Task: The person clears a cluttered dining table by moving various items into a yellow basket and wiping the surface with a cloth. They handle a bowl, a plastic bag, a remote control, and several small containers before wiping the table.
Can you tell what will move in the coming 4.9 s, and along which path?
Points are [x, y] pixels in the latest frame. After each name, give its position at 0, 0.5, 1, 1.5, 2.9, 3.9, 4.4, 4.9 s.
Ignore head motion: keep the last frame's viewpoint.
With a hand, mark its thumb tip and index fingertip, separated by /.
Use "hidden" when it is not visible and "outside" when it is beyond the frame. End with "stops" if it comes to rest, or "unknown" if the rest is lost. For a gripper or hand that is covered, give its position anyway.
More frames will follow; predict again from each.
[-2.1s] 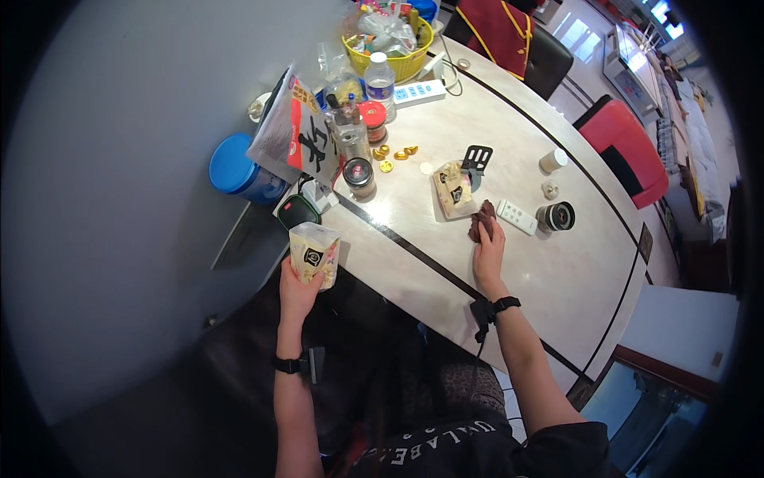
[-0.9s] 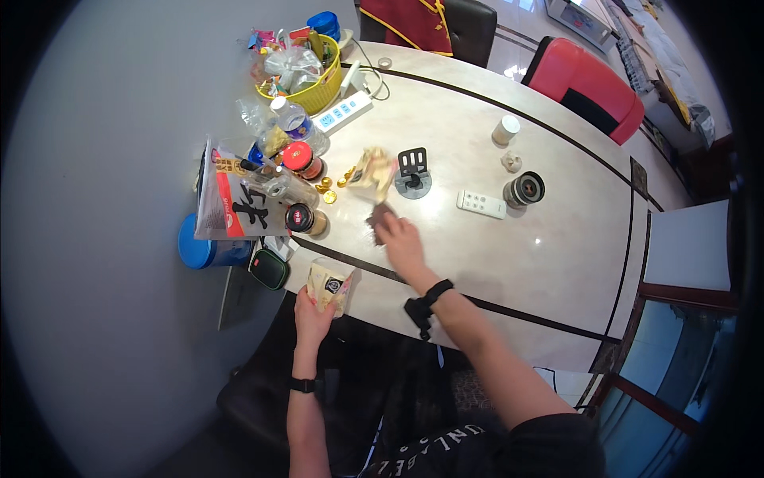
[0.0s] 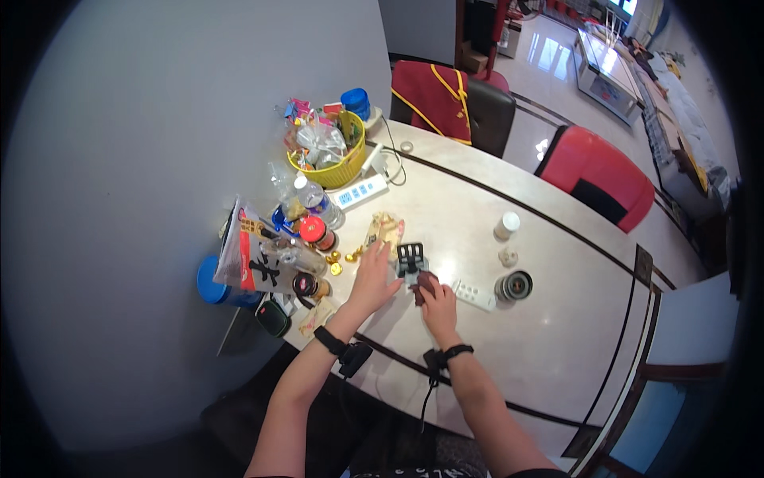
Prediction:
opened cream tissue pack: [386, 232] [386, 232] [386, 232] [386, 232] [250, 157] [278, 190] [293, 188] [271, 198]
brown cloth: [424, 286] [423, 288] [423, 288] [424, 288] [412, 240] stops
black phone stand: [412, 263] [414, 215] [413, 186] stops
left hand: [400, 279]/[386, 241] [402, 197]/[401, 197] [407, 162]/[404, 165] [362, 212]/[359, 209] [239, 165]/[232, 168] [272, 198]/[270, 206] [286, 193]/[283, 191] [261, 199]/[254, 203]
right hand: [425, 302]/[421, 288] [424, 306]/[421, 292] [424, 306]/[421, 294] [426, 305]/[422, 293] [416, 254]/[411, 243] stops

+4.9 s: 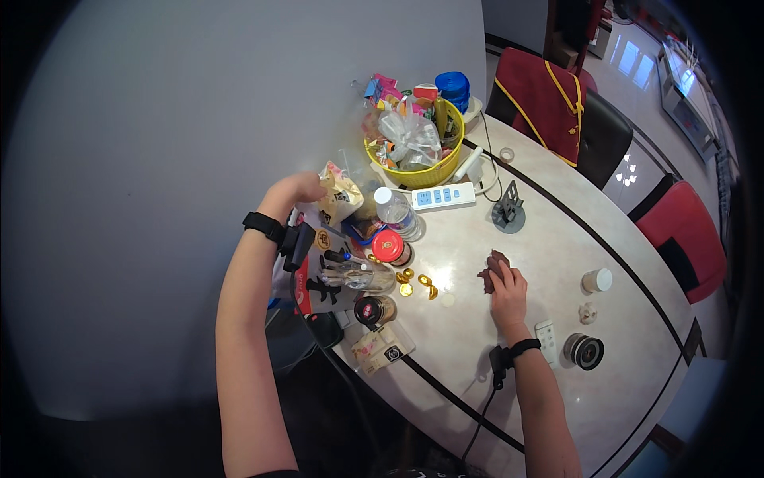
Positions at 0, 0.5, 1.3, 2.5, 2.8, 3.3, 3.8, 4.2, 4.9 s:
cream tissue pack: [382, 348] [382, 348] [382, 348] [370, 336] [370, 338] [364, 331] [358, 331] [355, 337] [355, 337]
opened cream tissue pack: [339, 194] [355, 214] stops
brown cloth: [494, 270] [494, 270] [487, 294] [491, 317] stops
small gold ingots: [413, 283] [413, 283] [413, 283] [422, 293] [438, 300] [438, 300] [438, 300] [433, 296] [406, 332]
black-lidded jar: [374, 311] [374, 311] [374, 311] [374, 311] [374, 307] [357, 291] [352, 296] stops
left hand: [326, 192]/[318, 194] [344, 211]/[327, 202] [369, 362]/[352, 339] [361, 344]/[346, 333] [377, 361]/[352, 341] [380, 346]/[350, 327] [377, 346]/[346, 325] [408, 359]/[403, 344] [403, 355]/[398, 339]
right hand: [497, 288]/[493, 273] [498, 289]/[494, 273] [492, 320]/[485, 300] [420, 302]/[421, 288] [388, 320]/[399, 295] [369, 304]/[383, 285] [375, 338]/[383, 314] [432, 311]/[435, 282] [405, 349]/[404, 338]

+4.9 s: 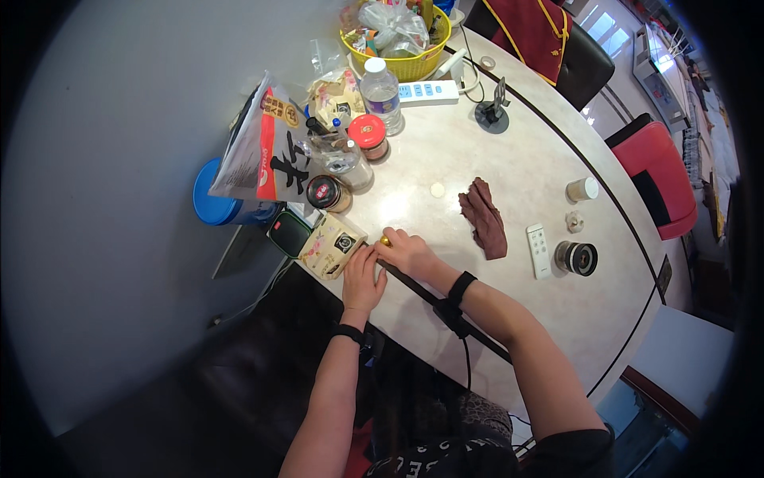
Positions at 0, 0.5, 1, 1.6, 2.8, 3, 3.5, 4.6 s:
opened cream tissue pack: [335, 99] [335, 99] [335, 99] [335, 99] [335, 99] [335, 99] [336, 108] [546, 331]
small gold ingots: [386, 241] [478, 152] [459, 31] [449, 19] [418, 35] [384, 24] hidden [587, 323]
left hand: [383, 270]/[376, 251] [389, 266]/[386, 246] [412, 232]/[402, 205] [413, 231]/[403, 206] [417, 230]/[406, 205] [418, 229]/[406, 204] [421, 226]/[410, 202] [525, 362]/[547, 345]
right hand: [385, 262]/[383, 249] [473, 138]/[464, 138] [466, 16]/[449, 21] [442, 9]/[445, 11] [407, 29]/[404, 37] [366, 34]/[369, 42] [338, 83]/[336, 76] [571, 327]/[571, 328]

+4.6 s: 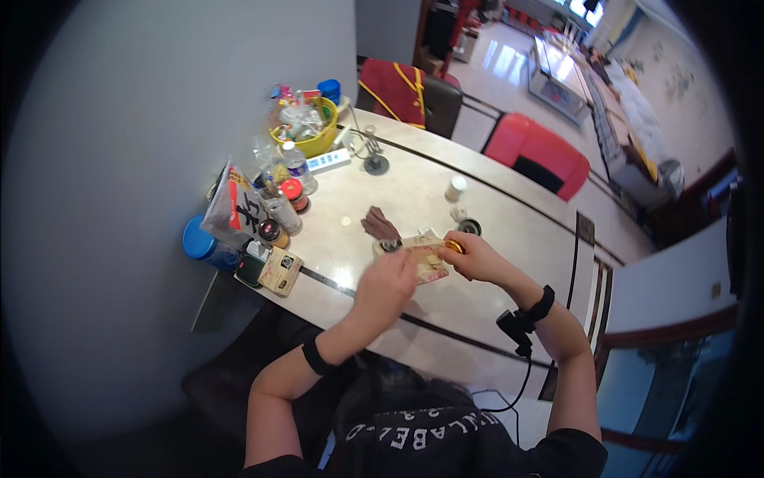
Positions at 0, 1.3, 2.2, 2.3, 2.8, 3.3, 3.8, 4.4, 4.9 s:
opened cream tissue pack: [418, 258] [475, 330] [481, 310] [494, 300] [483, 315] [476, 322] [462, 324] [331, 255] [179, 232]
small gold ingots: [454, 247] [475, 322] [474, 315] [482, 302] [479, 314] hidden hidden hidden hidden
left hand: [411, 281]/[414, 258] [457, 340]/[462, 338] [457, 326]/[464, 324] [469, 320]/[476, 317] [468, 324]/[467, 321] [451, 326]/[455, 319] [445, 316]/[442, 310] [310, 255]/[313, 250] [156, 243]/[163, 238]
right hand: [440, 252]/[446, 258] [472, 332]/[469, 311] [484, 333]/[483, 319] [493, 328]/[492, 320] [486, 332]/[487, 331] [492, 329]/[495, 311] [479, 316]/[477, 314] [353, 249]/[348, 230] [269, 237]/[263, 214]

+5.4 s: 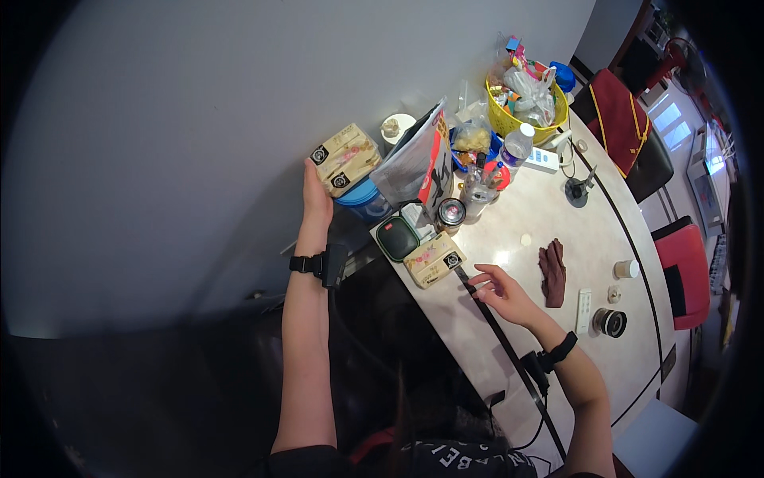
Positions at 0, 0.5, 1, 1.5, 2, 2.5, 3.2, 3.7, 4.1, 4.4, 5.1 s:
brown cloth: [552, 272] [552, 272] [546, 253] [521, 214] [561, 320] [557, 329] [615, 341] [611, 400] [613, 397] [626, 393] [609, 417]
white remote control: [584, 311] [584, 311] [584, 311] [584, 311] [588, 323] [588, 327] [604, 370] [609, 415] [618, 411] stops
left hand: [305, 161]/[325, 153] [312, 168]/[318, 160] [492, 276]/[495, 262] [484, 255]/[483, 240] [560, 289]/[568, 280] [569, 318]/[574, 309] [579, 355]/[578, 343] [600, 387]/[602, 377] [597, 389]/[601, 376] [601, 393]/[607, 377] [610, 372]/[609, 355]
right hand: [479, 293]/[475, 267] [535, 304]/[536, 290] [542, 280]/[543, 267] [515, 235]/[517, 224] [552, 337]/[560, 322] [549, 344]/[557, 330] [606, 348]/[614, 338] [590, 416]/[605, 410] [598, 411]/[610, 405] [603, 409]/[617, 403] [601, 414]/[619, 405]

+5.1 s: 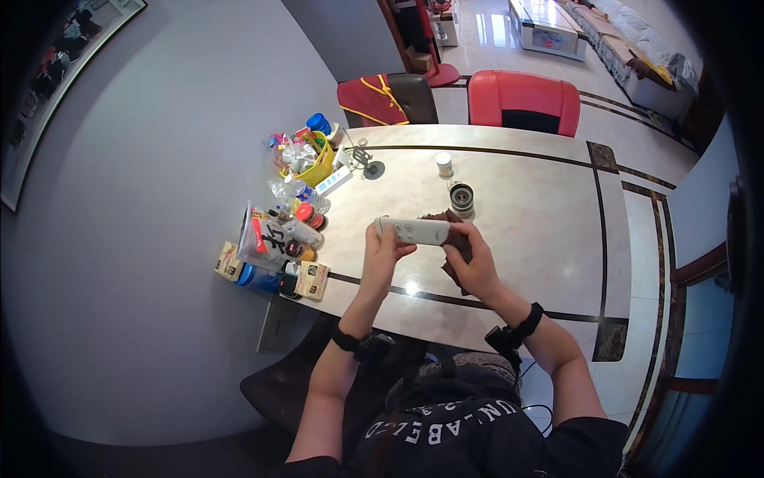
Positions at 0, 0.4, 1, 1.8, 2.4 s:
brown cloth: [456, 243] [404, 232] [406, 231] [393, 208] [373, 236]
white remote control: [414, 232] [414, 255] [411, 253] [396, 258] [373, 265]
left hand: [384, 223]/[396, 218] [390, 230]/[422, 226] [389, 228]/[416, 219] [378, 242]/[398, 234] [353, 245]/[371, 229]
right hand: [444, 249]/[446, 227] [419, 264]/[407, 251] [419, 262]/[407, 251] [400, 237]/[388, 215] [382, 267]/[366, 244]

